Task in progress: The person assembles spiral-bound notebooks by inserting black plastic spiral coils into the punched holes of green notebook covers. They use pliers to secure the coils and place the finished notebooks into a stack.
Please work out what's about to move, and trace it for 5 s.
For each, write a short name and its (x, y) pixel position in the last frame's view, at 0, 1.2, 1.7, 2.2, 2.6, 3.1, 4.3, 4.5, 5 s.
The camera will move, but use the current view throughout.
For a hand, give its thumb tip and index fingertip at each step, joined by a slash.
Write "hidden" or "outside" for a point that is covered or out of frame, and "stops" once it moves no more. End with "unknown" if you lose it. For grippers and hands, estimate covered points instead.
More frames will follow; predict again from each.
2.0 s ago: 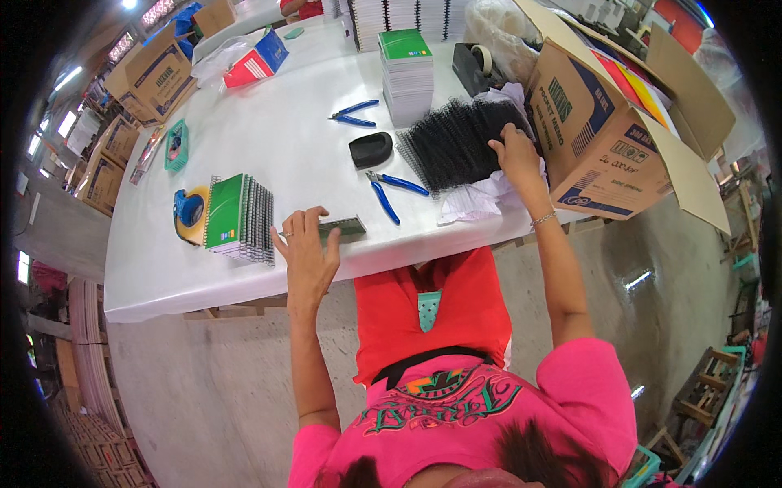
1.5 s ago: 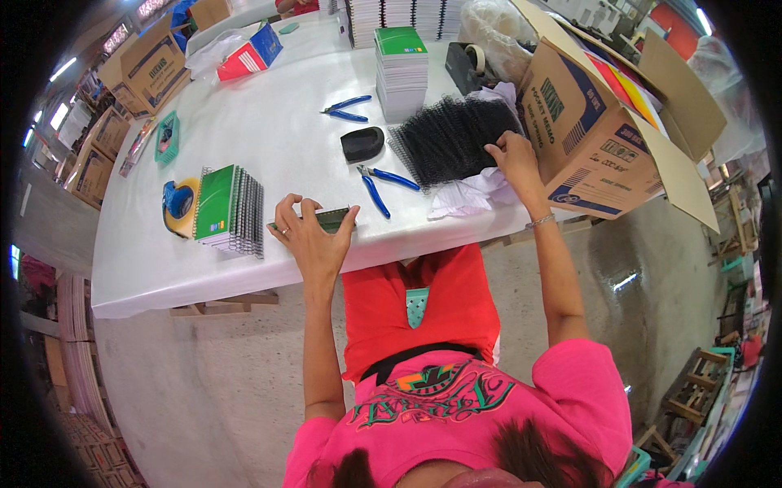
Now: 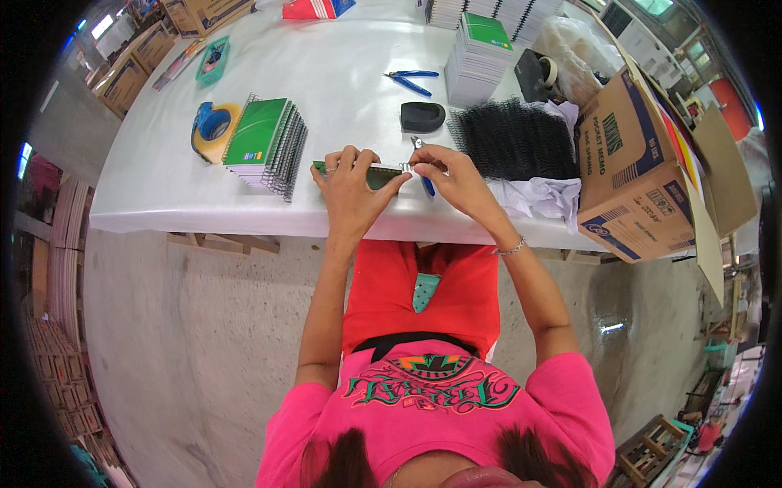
green notebook: (364, 176) (360, 173) (361, 173) (362, 172) (362, 165) (365, 172) (366, 167) (368, 169) (370, 155)
black spiral coil: (413, 168) (430, 182) (431, 189) (420, 183) (410, 173) (401, 176) (375, 160) (374, 160) (371, 138)
black rubber pad: (422, 117) (422, 117) (411, 130) (398, 160) (394, 139) (385, 140) (351, 139) (359, 132) (381, 131)
left hand: (404, 178)/(374, 166) (373, 178)/(342, 157) (379, 178)/(340, 150) (378, 180)/(342, 146) (381, 180)/(335, 128) (379, 179)/(328, 124) (377, 177)/(336, 123) (374, 172)/(338, 127) (340, 155)/(335, 148)
right hand: (416, 166)/(414, 162) (395, 162)/(398, 152) (441, 122)/(437, 136) (412, 174)/(419, 168) (396, 153)/(409, 141) (397, 142)/(401, 144) (368, 151)/(377, 150) (367, 143)/(376, 137) (421, 178)/(440, 145)

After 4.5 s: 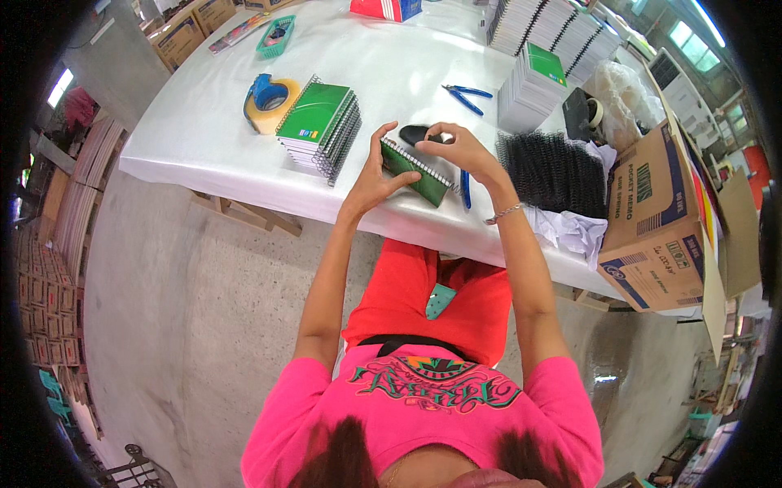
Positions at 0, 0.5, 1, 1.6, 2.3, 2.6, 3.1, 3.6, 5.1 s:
green notebook: (414, 172) (419, 159) (416, 160) (420, 160) (388, 129) (305, 65) (317, 111) (319, 121) (315, 110)
black spiral coil: (422, 165) (423, 143) (423, 145) (424, 147) (391, 106) (318, 42) hidden hidden (296, 104)
black rubber pad: (418, 134) (440, 138) stops
blue-handled pliers: (469, 183) (469, 175) (425, 177) (396, 184) (454, 185) (473, 162) (473, 164) (474, 164) (490, 156)
left hand: (421, 175)/(394, 126) (391, 153)/(387, 145) (392, 154)/(392, 141) (383, 163)/(394, 145) (362, 132)/(359, 115) (265, 44)/(280, 20) (350, 75)/(358, 87) (349, 86)/(359, 97) (471, 204)/(462, 154)
right hand: (419, 148)/(426, 143) (461, 192)/(485, 164) (410, 205)/(433, 159) (394, 211)/(404, 169) (449, 186)/(449, 168) (455, 171)/(478, 151) (456, 174)/(473, 152) (454, 175)/(473, 154) (577, 87)/(582, 81)

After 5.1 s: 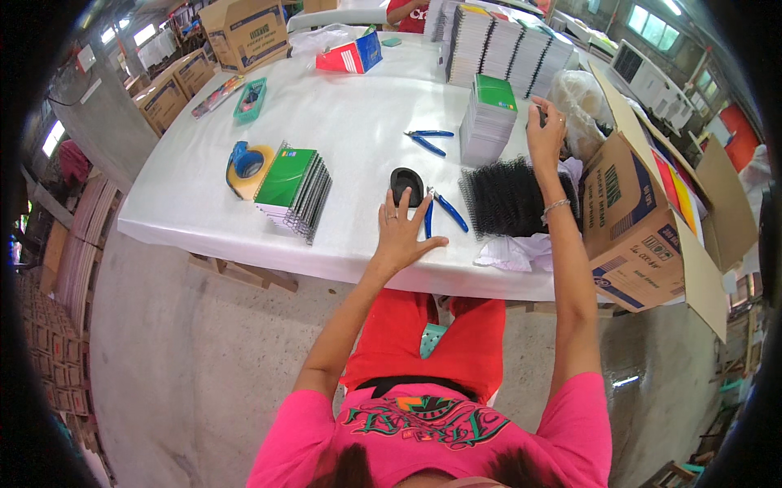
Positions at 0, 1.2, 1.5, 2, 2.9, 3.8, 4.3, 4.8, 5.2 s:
green notebook: (496, 93) (495, 92) (476, 100) (407, 190) (365, 224) (368, 224) (372, 224) stops
black spiral coil: hidden hidden hidden hidden hidden hidden hidden (557, 168) (467, 208)
left hand: (445, 243)/(429, 197) (422, 187)/(415, 168) (402, 179)/(394, 159) (386, 193)/(390, 179) (404, 224)/(374, 213) (404, 222)/(384, 217) (406, 223)/(386, 216) (406, 223)/(386, 216) (412, 233)/(394, 221)
right hand: (530, 107)/(534, 100) (507, 103)/(515, 106) (478, 132)/(487, 121) (481, 195)/(486, 181) (549, 211)/(555, 199) (555, 218)/(556, 197) (556, 210)/(563, 191) (563, 174)/(569, 163) (454, 213)/(452, 188)

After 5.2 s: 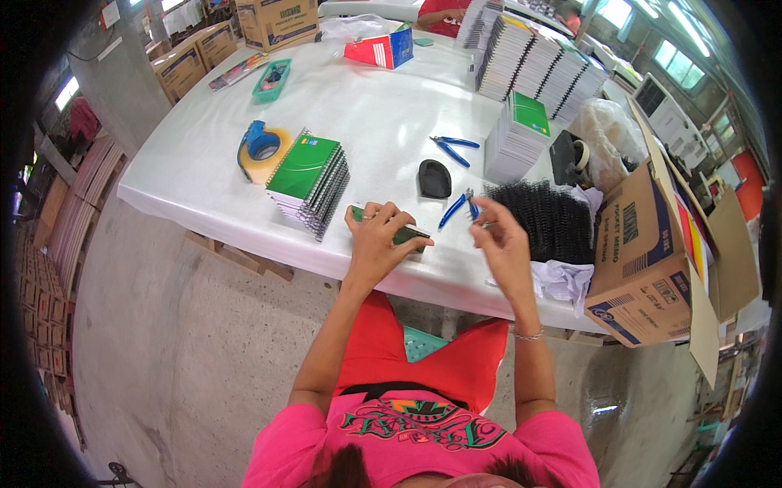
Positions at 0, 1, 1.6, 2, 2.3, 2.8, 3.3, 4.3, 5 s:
green notebook: (390, 229) (394, 232) (393, 232) (396, 229) (395, 231) (397, 229) (402, 219) stops
black spiral coil: (489, 226) (445, 241) (460, 250) (460, 247) (458, 252) (465, 257) (462, 236) (458, 248) (443, 240)
black rubber pad: (434, 179) (434, 179) (434, 179) (434, 179) (434, 179) (434, 179) (432, 177) (436, 217) (430, 218)
blue-handled pliers: (463, 205) (463, 205) (463, 205) (463, 205) (463, 205) (459, 214) (451, 225) stops
left hand: (428, 242)/(410, 228) (428, 246)/(421, 229) (424, 242)/(421, 228) (418, 237)/(423, 216) (409, 233)/(393, 203) (411, 237)/(388, 211) (410, 224)/(390, 193) (410, 229)/(376, 172) (412, 233)/(375, 171)
right hand: (476, 229)/(477, 203) (444, 243)/(439, 233) (430, 238)/(437, 232) (433, 231)/(435, 229) (428, 234)/(430, 232) (450, 230)/(455, 213) (449, 197)/(443, 177) (452, 225)/(452, 220) (442, 225)/(449, 214)

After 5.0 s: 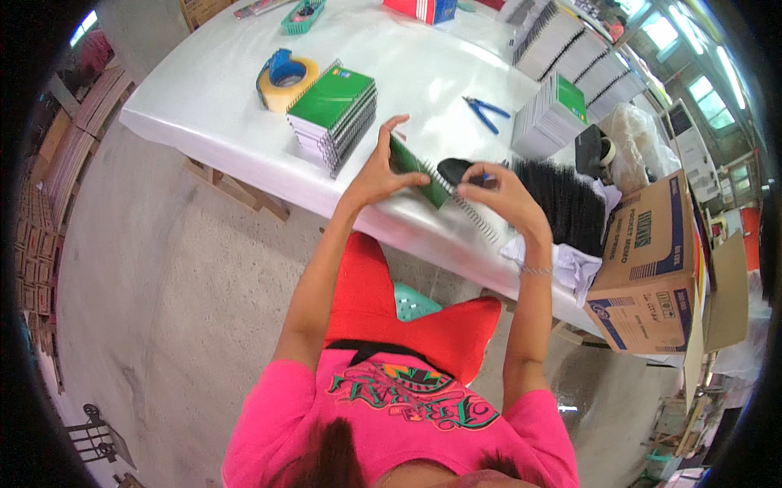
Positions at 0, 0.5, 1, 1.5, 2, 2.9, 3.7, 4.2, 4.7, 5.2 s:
green notebook: (418, 172) (419, 174) (418, 173) (421, 171) (421, 173) (420, 160) (422, 163) (422, 163) (421, 160) (389, 118)
black spiral coil: (461, 200) (457, 197) (447, 186) (440, 175) (434, 170) (430, 147) (429, 151) (428, 151) (426, 150) (390, 94)
black rubber pad: (458, 172) (463, 153) (443, 159) (462, 149) (432, 146) (439, 135) stops
blue-handled pliers: (484, 181) (484, 181) (484, 181) (484, 181) (484, 181) (496, 175) (456, 182) (430, 187) (427, 194) (486, 180)
left hand: (431, 186)/(401, 117) (431, 186)/(406, 118) (426, 185)/(406, 122) (431, 181)/(409, 119) (428, 182)/(407, 123) (397, 156)/(397, 147) (396, 160)/(390, 151) (385, 166)/(392, 150) (382, 171)/(394, 152) (347, 130)/(342, 112)
right hand: (463, 184)/(470, 175) (469, 162)/(469, 163) (445, 176)/(456, 168) (447, 158)/(465, 152) (438, 155)/(441, 154) (458, 187)/(489, 169) (407, 215)/(433, 173) (392, 218)/(407, 175) (395, 212)/(394, 187) (454, 189)/(460, 171)

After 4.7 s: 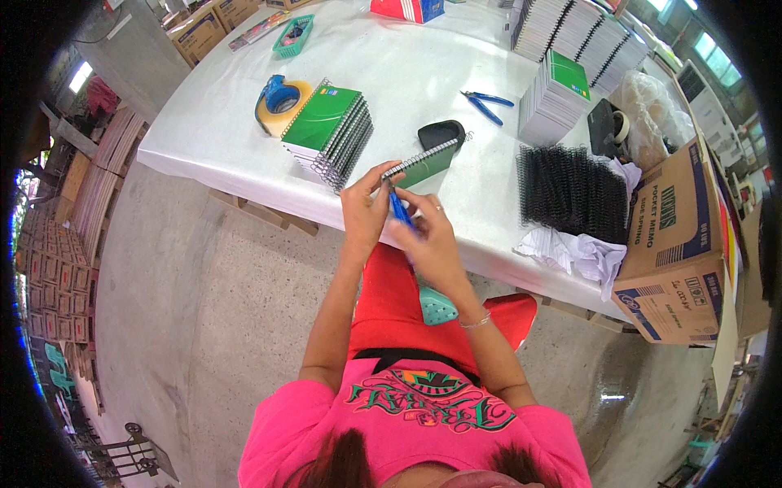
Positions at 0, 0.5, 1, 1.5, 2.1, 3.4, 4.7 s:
green notebook: (423, 165) (375, 130) (313, 107) (319, 114) stops
black spiral coil: (426, 154) (372, 105) (291, 89) (301, 102) stops
blue-handled pliers: (400, 207) (472, 179) (489, 154) stops
left hand: (387, 180)/(396, 160) (339, 147)/(333, 130) (279, 109)/(271, 109) (289, 121)/(282, 125) (266, 120)/(287, 111) (273, 120)/(296, 113) (277, 128)/(293, 114)
right hand: (400, 221)/(400, 194) (463, 189)/(469, 170) (470, 161)/(493, 146) stops

